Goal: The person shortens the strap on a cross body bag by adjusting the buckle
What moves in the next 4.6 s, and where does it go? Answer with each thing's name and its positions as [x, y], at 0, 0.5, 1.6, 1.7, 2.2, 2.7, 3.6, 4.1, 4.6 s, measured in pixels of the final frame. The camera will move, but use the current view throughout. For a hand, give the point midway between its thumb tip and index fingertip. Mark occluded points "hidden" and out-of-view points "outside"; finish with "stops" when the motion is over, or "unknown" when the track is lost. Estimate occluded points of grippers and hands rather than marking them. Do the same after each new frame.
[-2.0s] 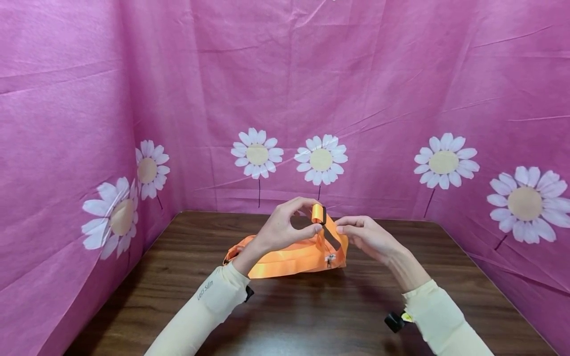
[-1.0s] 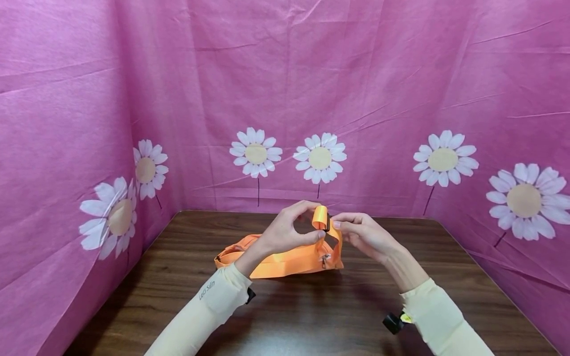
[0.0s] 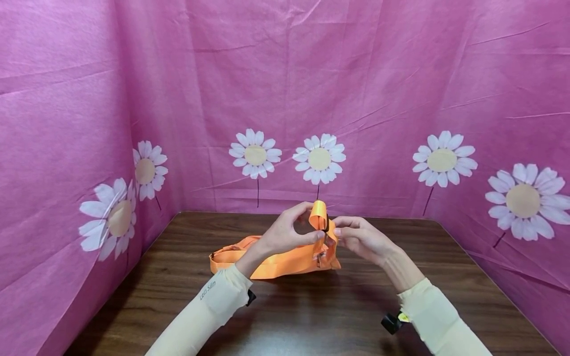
orange cross body bag: [289, 260] [290, 261] [291, 260] [291, 260] [295, 258] [303, 255] [326, 241] [331, 241] [332, 241]
left hand: [330, 225] [332, 230] [331, 229] [330, 230] [334, 235] [330, 238] [311, 231] [304, 232] [307, 233]
right hand: [338, 233] [337, 231] [335, 230] [335, 229] [338, 227] [350, 217] [382, 200] [390, 198] [382, 200]

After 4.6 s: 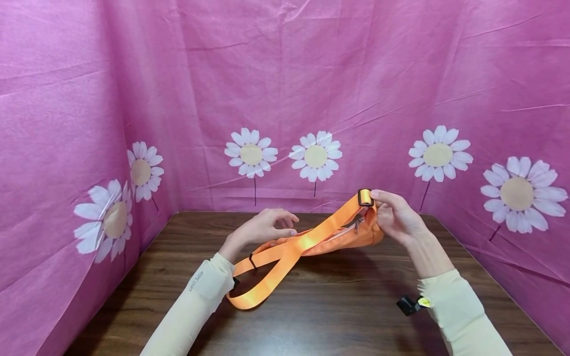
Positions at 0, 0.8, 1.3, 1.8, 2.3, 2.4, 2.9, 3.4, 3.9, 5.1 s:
orange cross body bag: [328, 238] [316, 255] stops
left hand: [303, 231] [335, 227] [333, 229] [328, 225] [331, 225] [331, 226] [332, 229] [330, 223] [329, 225] [333, 233]
right hand: [377, 197] [340, 222] [341, 223] [344, 224] [341, 225] [341, 225] stops

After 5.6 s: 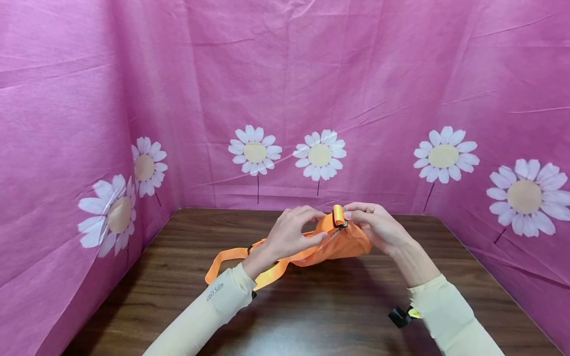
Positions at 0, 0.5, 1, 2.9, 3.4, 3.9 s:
orange cross body bag: [319, 250] [321, 247] [324, 249] [337, 230] [327, 242] [330, 213]
left hand: [333, 229] [327, 228] [335, 230] [251, 214] [243, 202] [257, 178]

